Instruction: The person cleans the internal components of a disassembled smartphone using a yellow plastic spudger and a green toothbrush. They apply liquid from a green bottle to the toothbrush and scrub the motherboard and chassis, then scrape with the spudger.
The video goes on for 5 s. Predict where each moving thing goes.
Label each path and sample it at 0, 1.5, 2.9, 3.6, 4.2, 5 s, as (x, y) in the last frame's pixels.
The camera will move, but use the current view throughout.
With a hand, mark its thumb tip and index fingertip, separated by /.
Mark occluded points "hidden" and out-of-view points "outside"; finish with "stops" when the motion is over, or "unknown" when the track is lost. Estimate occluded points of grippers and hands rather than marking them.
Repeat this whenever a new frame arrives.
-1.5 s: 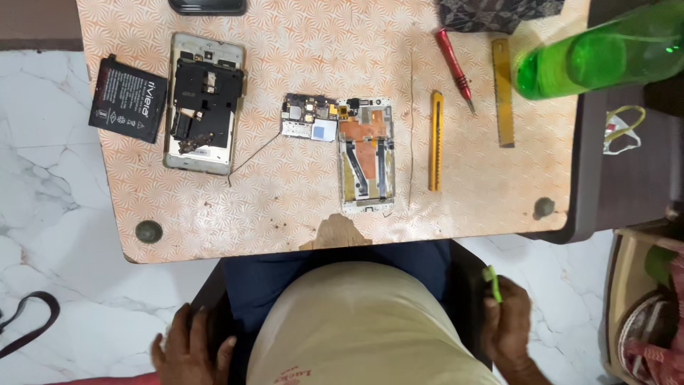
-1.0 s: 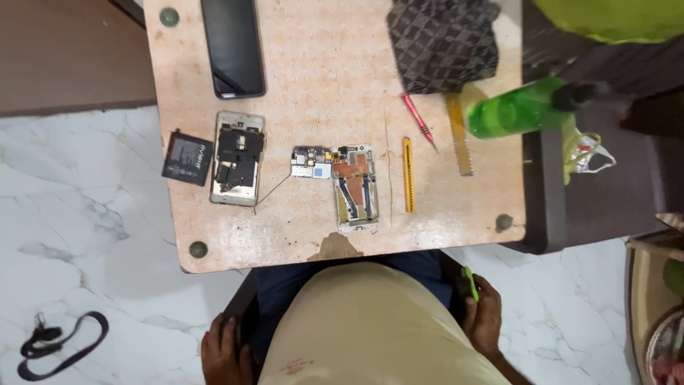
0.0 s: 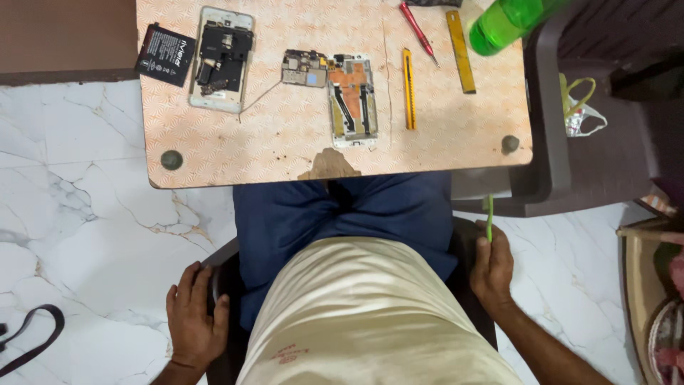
green toothbrush: (489, 225) (370, 86) (391, 73) (419, 93) (435, 109) (435, 109)
yellow cutter-style spudger: (409, 89) (409, 89) (409, 89) (409, 89) (383, 76) (372, 66)
left hand: (223, 299)/(206, 270) (327, 143)/(322, 111) (328, 146)/(323, 113) (328, 145)/(323, 115) stops
right hand: (482, 237)/(481, 223) (373, 72)/(365, 47) (396, 42)/(386, 30) (412, 84)/(412, 64) (376, 76)/(371, 73) (374, 58)/(363, 74)

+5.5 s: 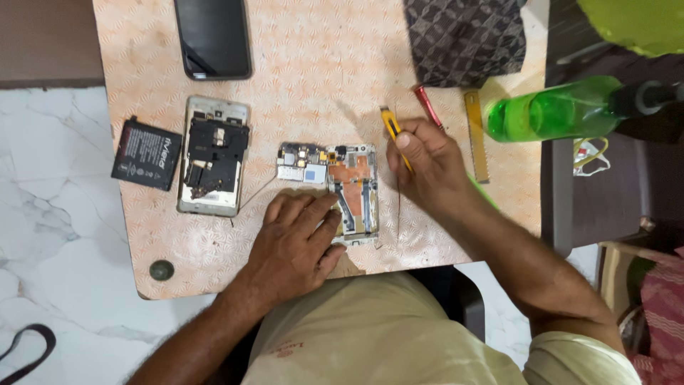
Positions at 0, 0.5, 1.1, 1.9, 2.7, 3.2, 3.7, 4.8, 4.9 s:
yellow cutter-style spudger: (399, 141) (431, 134) (407, 149) stops
right hand: (403, 135)/(387, 137) (405, 135)/(400, 130) (380, 153)/(384, 142) stops

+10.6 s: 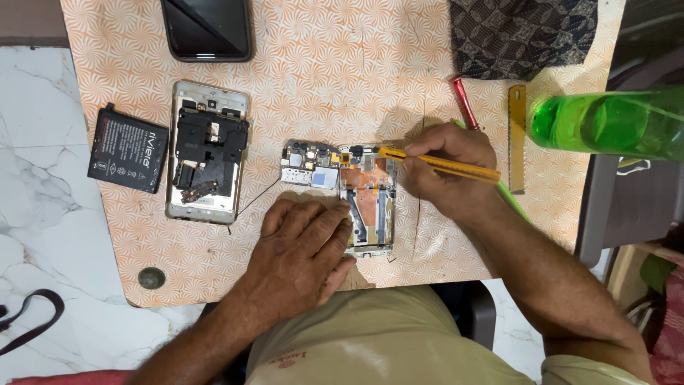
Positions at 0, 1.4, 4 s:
yellow cutter-style spudger: (439, 164) (429, 167) (521, 250)
left hand: (348, 265)/(346, 224) (349, 265)/(347, 224) outside/(577, 28)
right hand: (408, 161)/(413, 154) (399, 165)/(404, 157) outside

